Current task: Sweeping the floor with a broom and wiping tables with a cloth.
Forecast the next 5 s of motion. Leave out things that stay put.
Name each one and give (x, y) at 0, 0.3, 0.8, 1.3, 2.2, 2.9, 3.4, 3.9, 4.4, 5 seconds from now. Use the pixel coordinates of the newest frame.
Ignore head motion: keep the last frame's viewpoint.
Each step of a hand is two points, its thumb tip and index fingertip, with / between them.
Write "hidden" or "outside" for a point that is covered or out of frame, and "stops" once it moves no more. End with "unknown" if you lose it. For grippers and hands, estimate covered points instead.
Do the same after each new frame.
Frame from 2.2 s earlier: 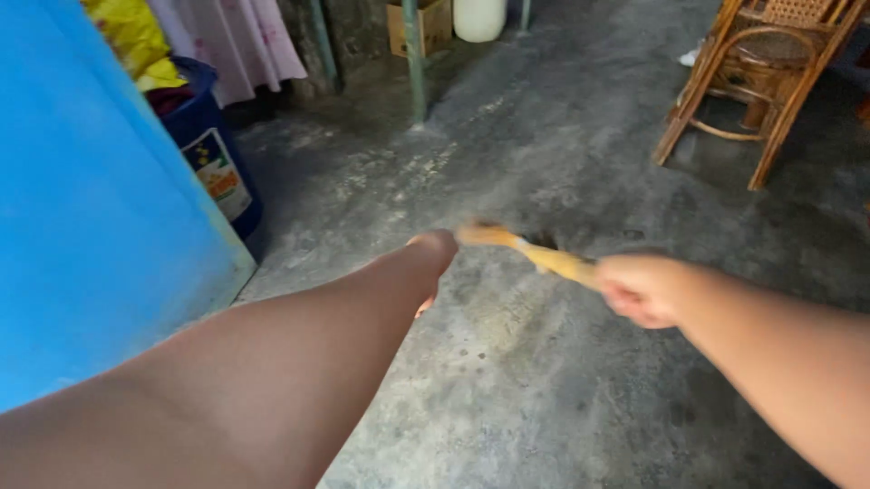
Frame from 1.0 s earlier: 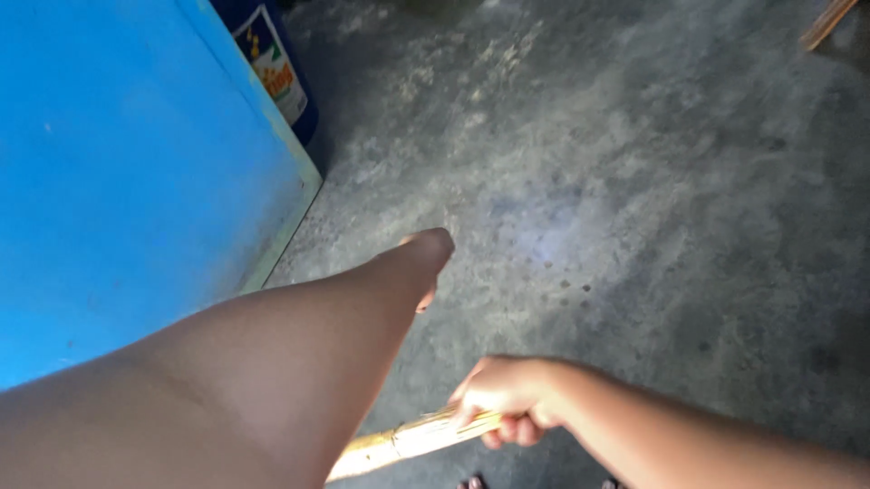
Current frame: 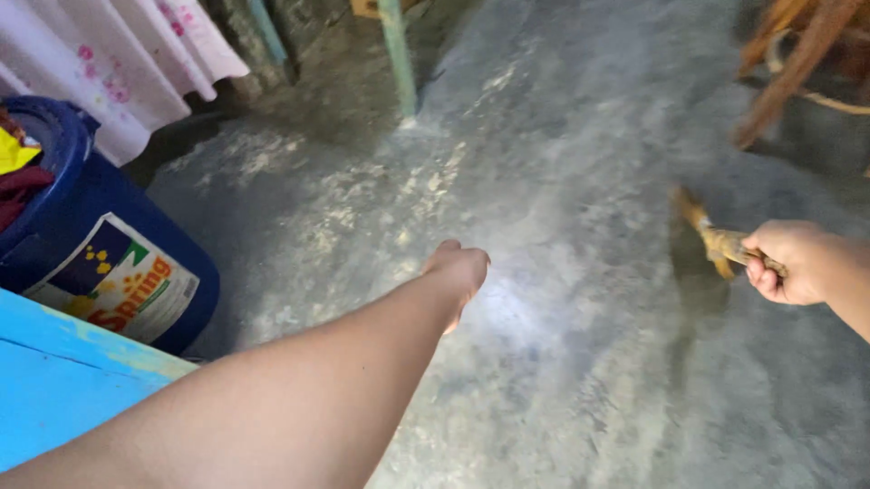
straw broom with yellow handle: (710, 236) (505, 230) outside outside outside (613, 458) (725, 408) outside outside outside
left hand: (480, 263)/(453, 244) (426, 239)/(406, 243) (359, 284)/(354, 293) (337, 357)/(322, 337) outside/(410, 459) outside (674, 434)/(646, 444) outside outside outside
right hand: (749, 240)/(746, 251) (525, 258)/(533, 257) outside (485, 470)/(468, 453) outside outside outside outside unknown

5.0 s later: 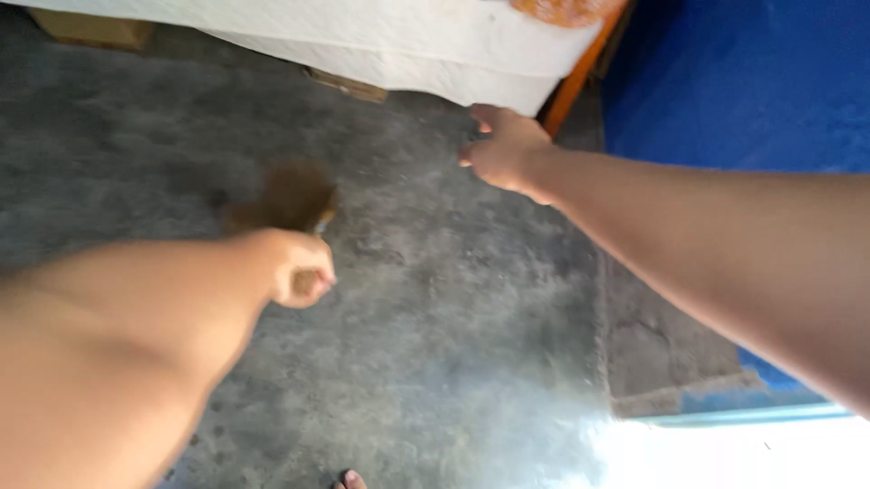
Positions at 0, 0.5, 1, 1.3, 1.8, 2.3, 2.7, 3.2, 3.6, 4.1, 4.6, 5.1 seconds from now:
straw broom with yellow handle: (307, 217) (537, 419) (605, 381) (529, 313) (145, 343) hidden hidden hidden hidden hidden hidden hidden
left hand: (333, 280)/(327, 273) (475, 429)/(471, 419) (539, 326)/(507, 317) (444, 254)/(402, 237) unknown
right hand: (464, 159)/(476, 110) (541, 201)/(548, 164) (545, 150)/(518, 119) (542, 158)/(466, 57) (97, 208)/outside unknown

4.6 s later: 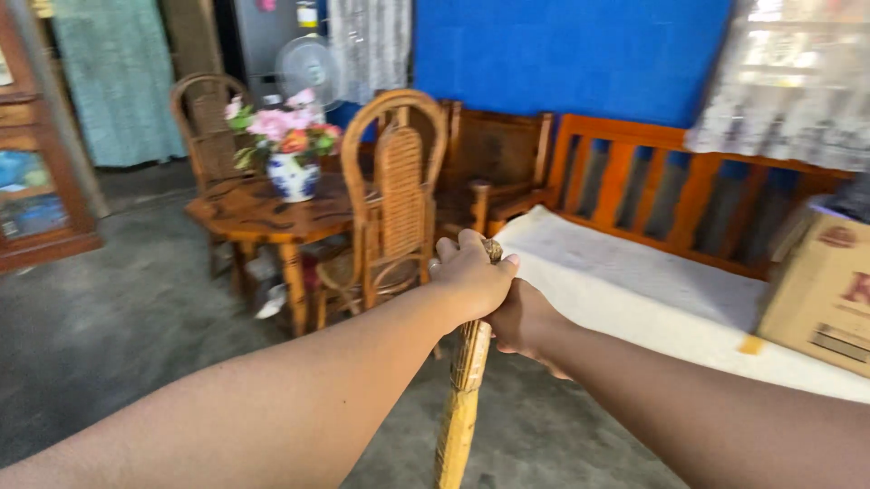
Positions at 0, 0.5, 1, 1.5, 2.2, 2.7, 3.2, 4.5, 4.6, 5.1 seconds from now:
straw broom with yellow handle: (461, 414) (749, 461) outside outside outside outside outside outside outside outside
left hand: (517, 262)/(474, 244) (762, 291)/(709, 277) outside outside outside outside outside outside outside outside
right hand: (466, 303)/(472, 316) (697, 331)/(705, 319) outside outside outside outside outside outside outside outside

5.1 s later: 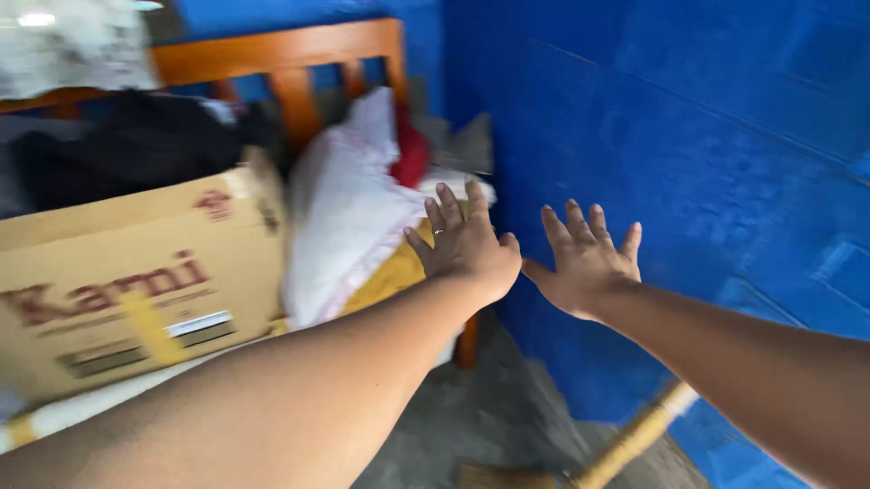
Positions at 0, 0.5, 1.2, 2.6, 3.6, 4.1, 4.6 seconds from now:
left hand: (506, 242)/(468, 180) (185, 257)/(121, 206) unknown
right hand: (522, 266)/(550, 207) (313, 295)/(319, 200) outside unknown

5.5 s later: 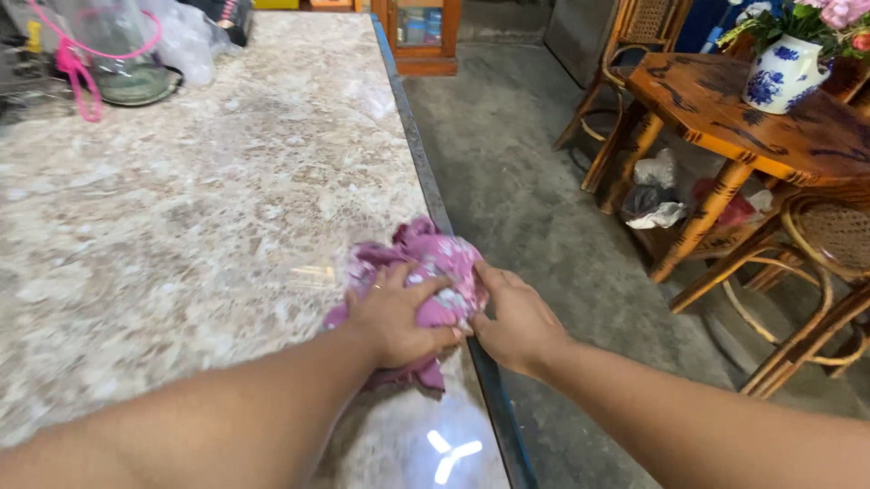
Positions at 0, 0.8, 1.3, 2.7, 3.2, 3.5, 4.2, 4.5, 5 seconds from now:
pink floral cloth: (419, 292) outside outside outside stops
left hand: (460, 345)/(445, 278) outside outside outside outside outside outside outside outside
right hand: (473, 318)/(481, 260) outside outside/(61, 433) outside outside outside outside outside outside

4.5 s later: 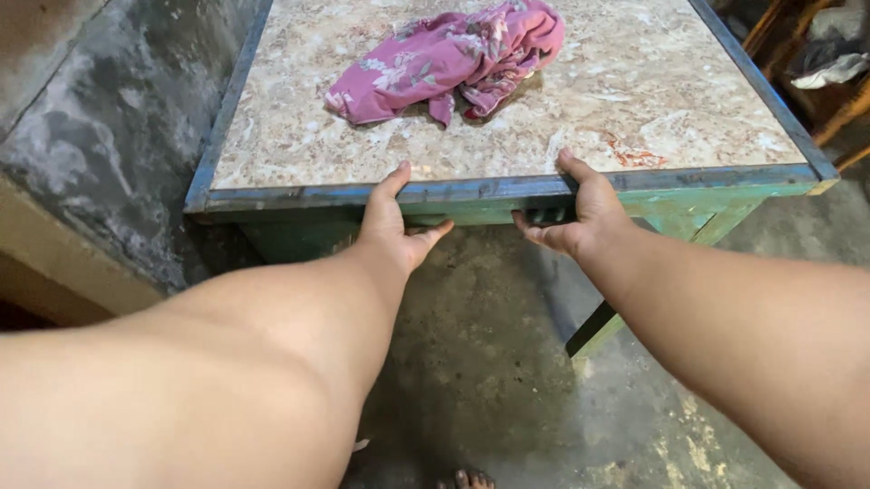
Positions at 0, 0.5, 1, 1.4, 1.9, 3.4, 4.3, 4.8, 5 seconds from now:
left hand: (404, 164)/(411, 180) (410, 160)/(416, 177) (405, 178)/(416, 194) (449, 198)/(430, 227) (452, 183)/(448, 192) (449, 195)/(450, 198) (363, 173)/(362, 192) (373, 180)/(372, 199) (377, 200)/(383, 212)
right hand: (564, 150)/(550, 169) (565, 152)/(551, 167) (564, 166)/(547, 188) (547, 185)/(535, 213) (526, 175)/(520, 193) (524, 188)/(520, 208) (557, 174)/(545, 198) (566, 179)/(555, 207) (570, 196)/(561, 215)

